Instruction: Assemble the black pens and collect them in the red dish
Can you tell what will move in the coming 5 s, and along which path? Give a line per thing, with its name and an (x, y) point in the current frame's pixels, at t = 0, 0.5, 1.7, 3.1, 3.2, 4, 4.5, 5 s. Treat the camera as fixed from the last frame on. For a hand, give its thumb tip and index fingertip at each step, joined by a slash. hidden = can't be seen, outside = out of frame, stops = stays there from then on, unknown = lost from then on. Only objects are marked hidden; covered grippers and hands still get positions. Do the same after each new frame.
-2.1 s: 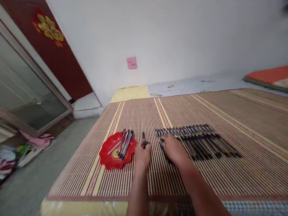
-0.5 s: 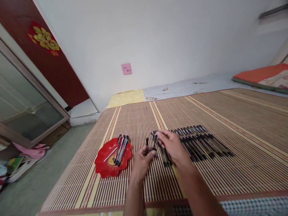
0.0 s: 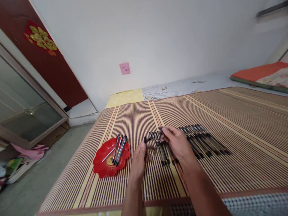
black pen barrel: (146, 145) (151, 146) (152, 148) (154, 149) (154, 150) (154, 150) (155, 150) (131, 144)
thin pen refill: (159, 140) (164, 131) (157, 136) hidden hidden hidden hidden hidden
left hand: (146, 143)/(153, 146) (153, 147)/(155, 142) (154, 147)/(157, 146) (156, 146)/(158, 148) (156, 146)/(159, 148) (157, 146)/(159, 148) (157, 147)/(159, 147) (136, 141)/(134, 142)
right hand: (161, 128)/(160, 129) (175, 119)/(173, 121) (158, 130)/(154, 129) (155, 136)/(153, 135) (154, 137)/(154, 136) (156, 137)/(154, 136) (155, 137)/(155, 139) (157, 137)/(152, 132)

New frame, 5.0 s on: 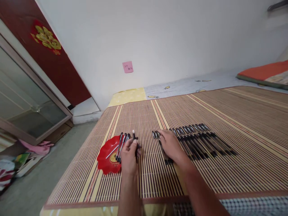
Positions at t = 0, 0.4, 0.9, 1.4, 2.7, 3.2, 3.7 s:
black pen barrel: (135, 142) (133, 143) (136, 145) (140, 145) (139, 141) (114, 144) (117, 148)
clear and black pen cap: (153, 134) (151, 140) (148, 146) (149, 141) (142, 135) (116, 136) hidden
left hand: (139, 139)/(138, 139) (137, 139)/(135, 140) (137, 140)/(138, 141) (141, 142)/(142, 142) (141, 145)/(138, 143) (117, 142)/(115, 143) (120, 142)/(118, 144)
right hand: (160, 135)/(155, 131) (153, 141)/(148, 138) (150, 148)/(149, 149) (149, 143)/(148, 141) (155, 131)/(155, 131) (160, 130)/(159, 131) (161, 130)/(159, 131)

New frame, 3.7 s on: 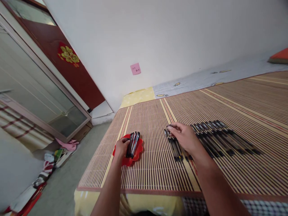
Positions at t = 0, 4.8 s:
bunch of black pens: (134, 145) (126, 132)
left hand: (132, 139)/(130, 141) (135, 130)/(131, 136)

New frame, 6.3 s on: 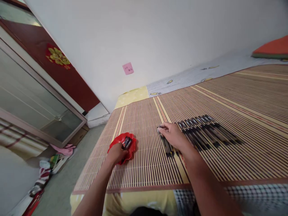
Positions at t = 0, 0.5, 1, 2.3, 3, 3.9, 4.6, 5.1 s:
black pen barrel: (165, 147) (165, 147) (165, 147) (165, 147) (152, 147) (149, 141) (154, 142) (156, 143)
thin pen refill: hidden hidden hidden hidden (158, 146) (155, 134) (162, 132) (166, 126)
left hand: (126, 150)/(124, 150) (127, 146)/(123, 146) (146, 140)/(145, 141) (151, 143)/(150, 145) (153, 150)/(151, 149) (156, 144)/(156, 147) (154, 140)/(159, 149) (156, 141)/(162, 146)
right hand: (158, 129)/(158, 130) (164, 123)/(164, 124) (171, 123)/(167, 123) (166, 143)/(165, 146) (161, 149)/(161, 150) (156, 129)/(156, 133) (166, 120)/(166, 122) (175, 115)/(174, 117)

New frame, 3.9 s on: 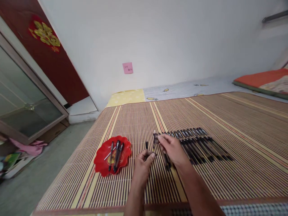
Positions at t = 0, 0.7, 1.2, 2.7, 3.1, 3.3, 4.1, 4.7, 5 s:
black pen barrel: (147, 149) (153, 151) (155, 152) (153, 157) (155, 156) stops
thin pen refill: (154, 142) (165, 142) (170, 135) hidden hidden hidden hidden hidden hidden
left hand: (156, 153)/(154, 156) (155, 150)/(157, 159) (157, 151)/(161, 157) (155, 151)/(158, 157) (156, 152)/(159, 161) (157, 152)/(159, 160) stops
right hand: (157, 137)/(156, 141) (171, 129)/(169, 131) (182, 125)/(179, 126) (161, 136)/(155, 137) (160, 138)/(154, 139) (159, 141)/(156, 141) (157, 141)/(157, 143) (158, 139)/(157, 141) (159, 139)/(158, 142)

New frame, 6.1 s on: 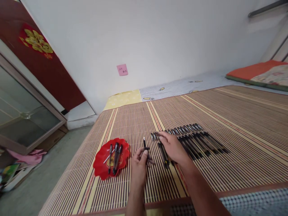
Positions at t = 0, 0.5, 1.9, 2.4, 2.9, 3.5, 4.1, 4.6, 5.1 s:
black pen barrel: (145, 151) (139, 148) (145, 149) (145, 150) (146, 150) (144, 150) (110, 154) (110, 153) (112, 159)
clear and black pen cap: (152, 137) (152, 137) (153, 131) (149, 134) (146, 140) (144, 141) (111, 148) stops
left hand: (149, 149)/(149, 149) (143, 147)/(143, 149) (146, 149)/(147, 149) (147, 149)/(148, 149) (149, 151)/(148, 147) (146, 150)/(145, 149) (110, 155)/(110, 156) (112, 152)/(112, 151) (141, 146)/(142, 147)
right hand: (159, 136)/(154, 134) (153, 145)/(149, 146) (152, 132)/(154, 126) (150, 136)/(149, 128) (149, 141)/(146, 137) (147, 141)/(145, 138) (152, 138)/(150, 136) (167, 133)/(165, 133) (165, 151)/(163, 152)

